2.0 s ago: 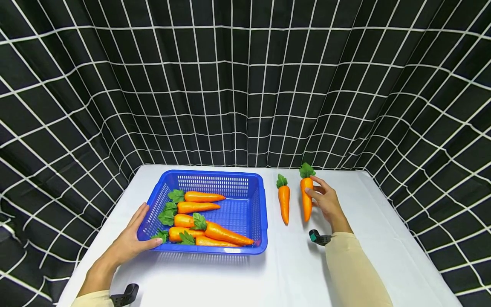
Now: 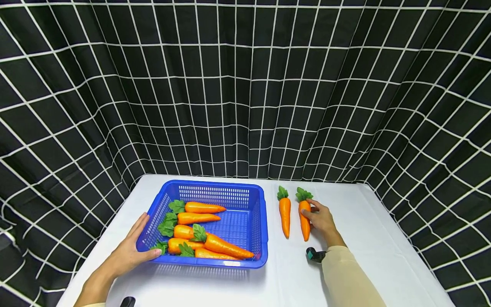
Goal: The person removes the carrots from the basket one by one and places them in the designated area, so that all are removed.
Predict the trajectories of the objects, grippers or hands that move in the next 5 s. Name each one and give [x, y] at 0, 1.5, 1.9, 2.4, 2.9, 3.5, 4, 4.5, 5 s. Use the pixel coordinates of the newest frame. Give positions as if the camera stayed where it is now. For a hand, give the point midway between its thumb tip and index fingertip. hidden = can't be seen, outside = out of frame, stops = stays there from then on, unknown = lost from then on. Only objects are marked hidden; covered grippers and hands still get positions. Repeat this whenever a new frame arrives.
right hand: [310, 206] [314, 202] [320, 198] [323, 177] [318, 163] [292, 158] [266, 162] [237, 176] [221, 192]

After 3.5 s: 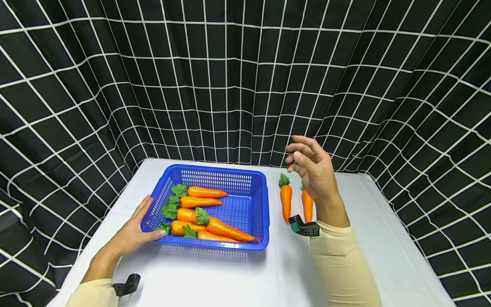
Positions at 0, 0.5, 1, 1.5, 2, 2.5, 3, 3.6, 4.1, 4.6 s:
orange toy carrot with green leaves: [224, 229] [224, 229] [224, 229] [224, 229] [224, 229] [224, 229] [224, 229] [223, 231] [221, 228] [217, 218]
right hand: [298, 146] [271, 150] [242, 163] [224, 179] [215, 196] [213, 207] [215, 218] [217, 226] [215, 222] [212, 210]

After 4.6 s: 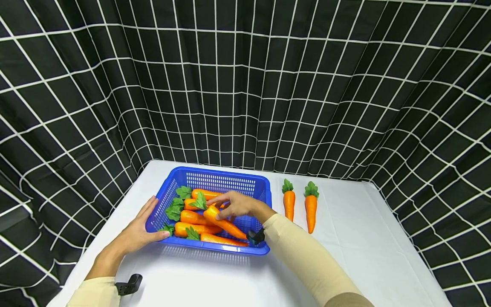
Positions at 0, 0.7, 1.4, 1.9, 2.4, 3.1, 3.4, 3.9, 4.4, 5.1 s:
orange toy carrot with green leaves: [221, 221] [225, 197] [239, 187] [255, 183] [273, 178] [301, 174] [312, 172] [330, 171] [342, 176] [344, 185]
right hand: [216, 213] [225, 185] [242, 173] [260, 168] [282, 163] [313, 158] [326, 156] [344, 156] [357, 160] [356, 170]

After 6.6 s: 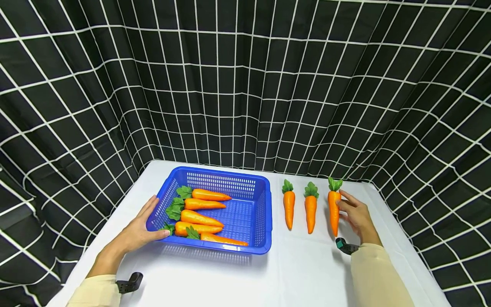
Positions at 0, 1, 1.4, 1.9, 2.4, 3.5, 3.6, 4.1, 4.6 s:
right hand: [344, 197] [336, 203] [336, 203] [339, 204] [345, 200] [362, 158] [362, 156] [354, 149] [332, 146]

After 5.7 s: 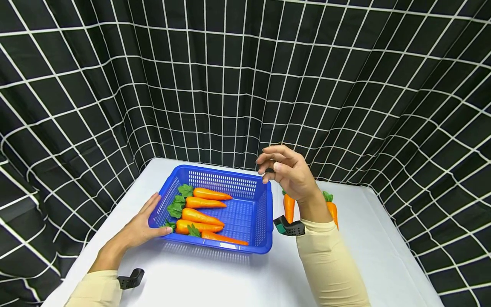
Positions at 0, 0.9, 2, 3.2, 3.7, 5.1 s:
right hand: [272, 159] [237, 178] [219, 203] [214, 225] [216, 230] [218, 236]

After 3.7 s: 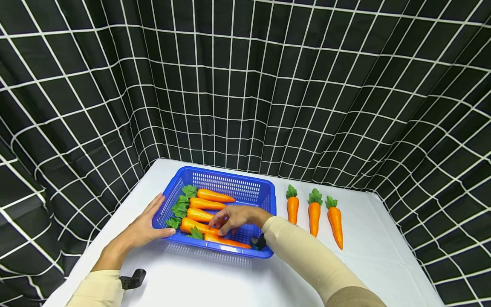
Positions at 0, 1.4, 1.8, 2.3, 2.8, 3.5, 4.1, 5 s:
orange toy carrot with green leaves: [220, 240] [227, 240] [224, 227] [224, 213] [233, 196] [253, 185] [285, 179] [331, 176]
right hand: [219, 232] [221, 238] [216, 221] [220, 201] [232, 182] [256, 170] [291, 163] [342, 160]

